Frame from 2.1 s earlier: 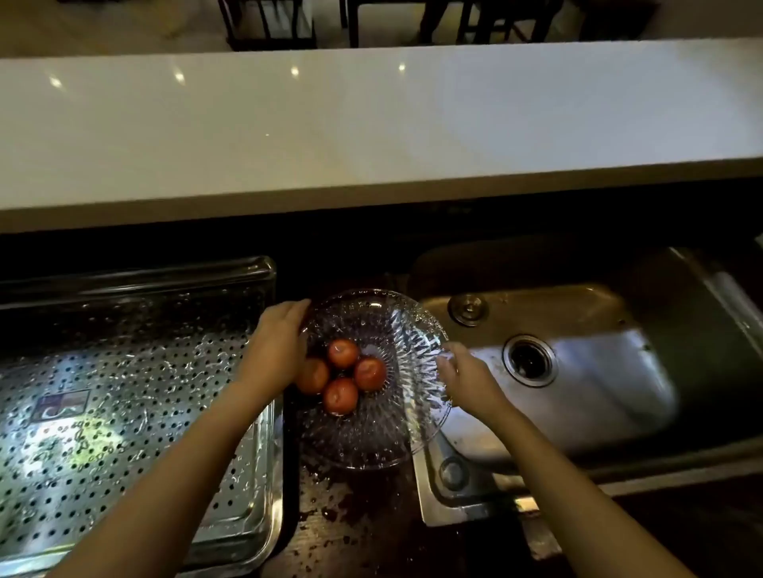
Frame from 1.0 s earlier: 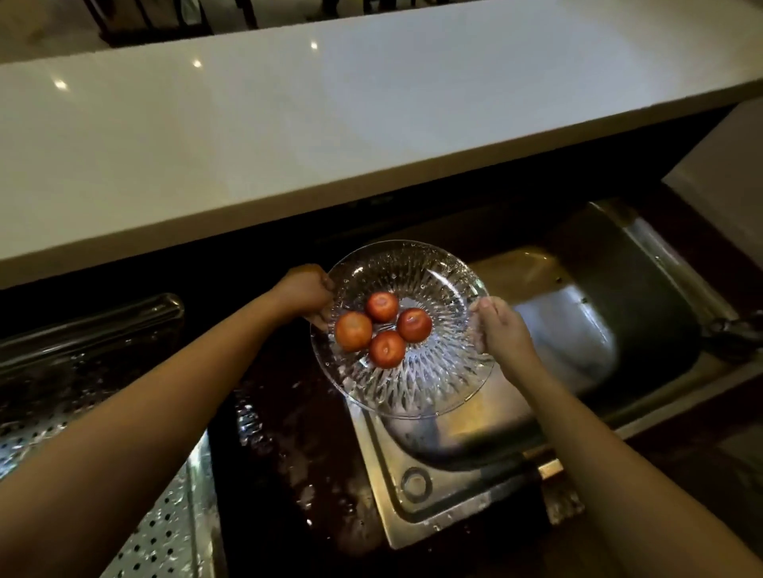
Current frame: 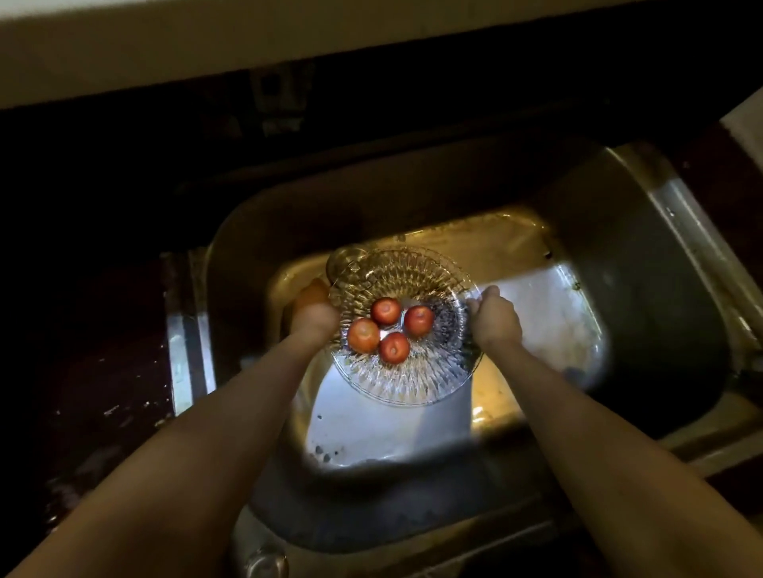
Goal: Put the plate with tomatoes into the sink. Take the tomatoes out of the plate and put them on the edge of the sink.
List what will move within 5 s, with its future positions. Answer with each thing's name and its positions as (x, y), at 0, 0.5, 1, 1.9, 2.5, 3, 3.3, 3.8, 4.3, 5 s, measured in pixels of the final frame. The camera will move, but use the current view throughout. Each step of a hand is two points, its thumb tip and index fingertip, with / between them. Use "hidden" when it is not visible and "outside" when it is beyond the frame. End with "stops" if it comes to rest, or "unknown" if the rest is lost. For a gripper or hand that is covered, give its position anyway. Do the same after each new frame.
orange tomato: (364, 336) (368, 340) (370, 339) (62, 396) (73, 393) (61, 395) stops
pinkish-red tomato: (418, 321) (418, 329) (420, 322) (121, 336) (120, 339) (110, 338) stops
small red tomato: (385, 311) (386, 316) (386, 316) (386, 316) (386, 316) (386, 316) (386, 316) (386, 316) (386, 315) (202, 328)
red tomato: (395, 348) (397, 351) (397, 351) (397, 351) (397, 351) (397, 351) (397, 351) (397, 351) (400, 351) (111, 445)
left hand: (343, 298)/(334, 293) (349, 334)/(343, 302) (367, 351)/(364, 319) (102, 406)/(31, 373) (107, 405)/(41, 368) (92, 410)/(15, 360) (204, 366)/(173, 308) (400, 365)/(368, 330) (406, 355)/(384, 335) (147, 449)/(84, 414)
right hand: (473, 296)/(487, 298) (449, 328)/(446, 291) (418, 340)/(415, 306) (123, 366)/(110, 304) (117, 369)/(113, 308) (118, 358)/(115, 293) (268, 303)/(271, 259) (411, 329)/(406, 296) (393, 328)/(379, 297) (213, 355)/(195, 302)

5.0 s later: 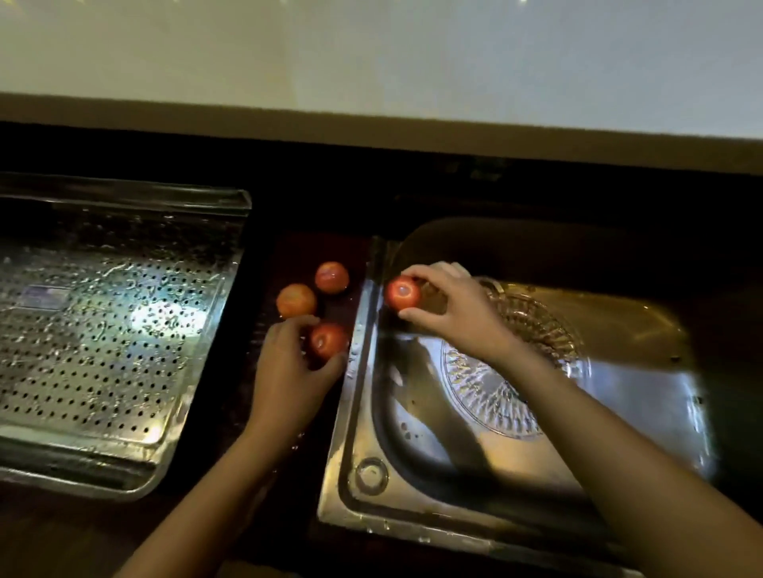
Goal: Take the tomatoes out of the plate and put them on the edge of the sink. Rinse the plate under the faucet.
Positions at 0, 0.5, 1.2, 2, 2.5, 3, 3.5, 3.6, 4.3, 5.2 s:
clear patterned glass plate: (515, 364) (515, 364) (515, 364) (520, 369) (653, 343) outside outside outside outside outside
small red tomato: (402, 293) (336, 317) (338, 318) (341, 318) (341, 318) (341, 318) (341, 318) (341, 318) hidden hidden
red tomato: (328, 341) (303, 338) (304, 337) (304, 337) (304, 337) (304, 337) hidden hidden hidden hidden
left hand: (344, 353)/(320, 316) (317, 350)/(291, 320) (404, 321)/(391, 282) (466, 331)/(461, 327) (558, 282)/(564, 284) (664, 285)/(661, 282) (694, 277)/(686, 275) (696, 278)/(690, 276) outside outside
right hand: (400, 314)/(401, 276) (330, 332)/(339, 294) (428, 351)/(436, 321) (578, 406)/(595, 411) outside outside outside outside outside outside

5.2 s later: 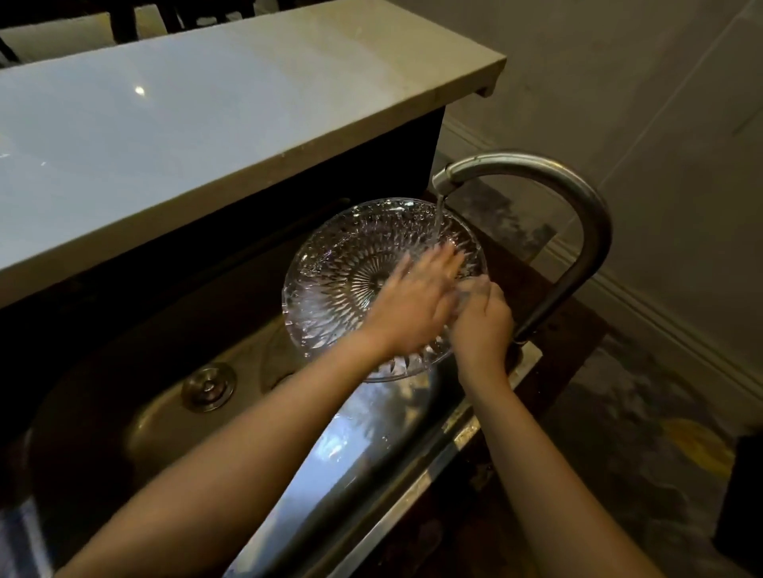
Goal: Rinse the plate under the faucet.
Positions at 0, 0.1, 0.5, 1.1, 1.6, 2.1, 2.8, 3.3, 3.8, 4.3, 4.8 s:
clear patterned glass plate: (384, 288) (387, 289) (380, 297) (384, 294) (396, 291) (376, 303) (367, 287) (364, 315) (358, 312) (362, 295) (379, 277)
left hand: (456, 290)/(456, 246) (442, 248)/(438, 210) (435, 325)/(434, 278) (443, 315)/(442, 271) (313, 273)/(327, 294) (346, 358)/(359, 368) (297, 277)/(332, 280) (288, 309)/(322, 308) (274, 307)/(314, 305) (276, 302)/(318, 298) (423, 264)/(406, 230)
right hand: (487, 275)/(462, 283) (491, 277)/(463, 288) (476, 273)/(453, 282) (480, 266)/(455, 275) (488, 254)/(461, 269) (437, 197)/(415, 232) (395, 227)/(421, 206) (409, 270)/(427, 245) (333, 265)/(348, 222) (419, 255)/(441, 242) (448, 240)/(428, 250)

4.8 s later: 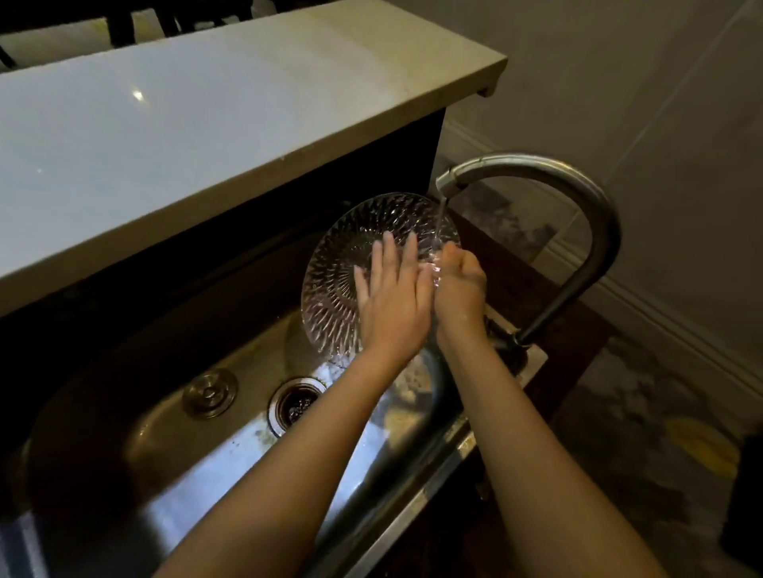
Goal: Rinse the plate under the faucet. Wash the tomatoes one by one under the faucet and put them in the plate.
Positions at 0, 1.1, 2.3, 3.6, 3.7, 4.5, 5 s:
clear patterned glass plate: (381, 281) (376, 256) (353, 295) (321, 316) (311, 321) (247, 459) (240, 477)
left hand: (425, 268)/(408, 233) (341, 198)/(368, 210) (284, 285)/(295, 271) (242, 326)/(250, 324) (228, 331)/(236, 329) (166, 483)/(162, 482) (172, 509)/(160, 507)
right hand: (451, 243)/(431, 253) (396, 256)/(395, 272) (424, 271)/(444, 242) (398, 296)/(390, 298) (387, 304)/(379, 309) (306, 391)/(300, 391) (303, 416)/(306, 411)

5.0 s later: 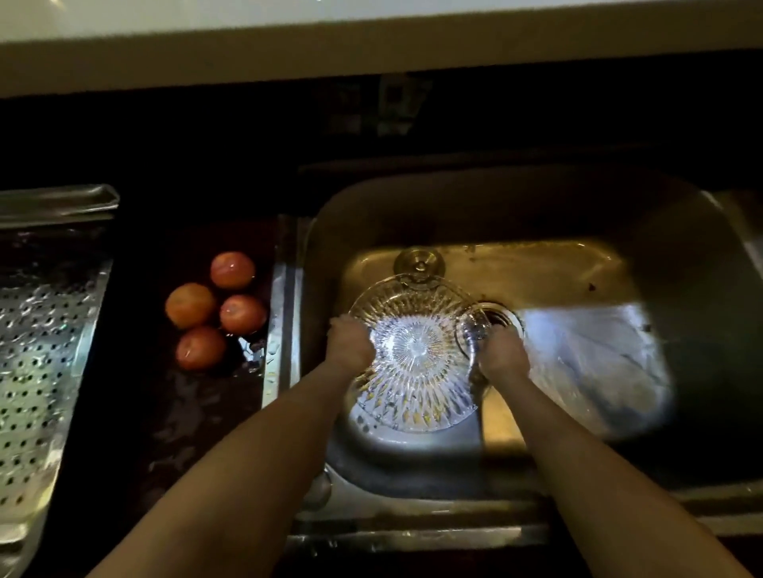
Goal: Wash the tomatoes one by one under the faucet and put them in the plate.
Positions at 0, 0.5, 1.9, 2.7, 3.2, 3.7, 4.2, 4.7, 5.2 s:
small red tomato: (243, 315) (243, 315) (724, 254) outside outside outside outside outside outside
left hand: (361, 338)/(350, 330) (330, 372)/(345, 332) (712, 232)/(749, 231) outside outside outside outside outside outside
right hand: (491, 342)/(492, 339) (404, 289)/(414, 263) (721, 285)/(738, 225) outside outside outside outside outside outside

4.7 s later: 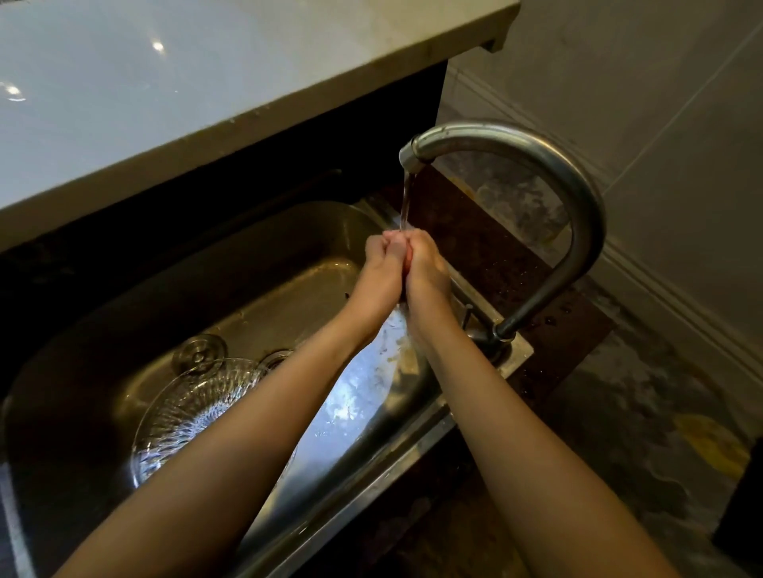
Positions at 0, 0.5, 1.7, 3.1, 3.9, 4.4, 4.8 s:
small red tomato: (405, 253) (407, 254) (400, 241) (351, 301) (163, 445) (177, 461) (103, 513)
left hand: (395, 231)/(407, 242) (406, 233)/(414, 238) (376, 215)/(401, 232) (360, 311)/(365, 276) (90, 498)/(75, 462) outside/(16, 575) outside
right hand: (394, 233)/(373, 239) (408, 233)/(388, 237) (389, 247)/(394, 213) (347, 301)/(360, 277) (188, 440)/(193, 417) (198, 459)/(209, 425) outside

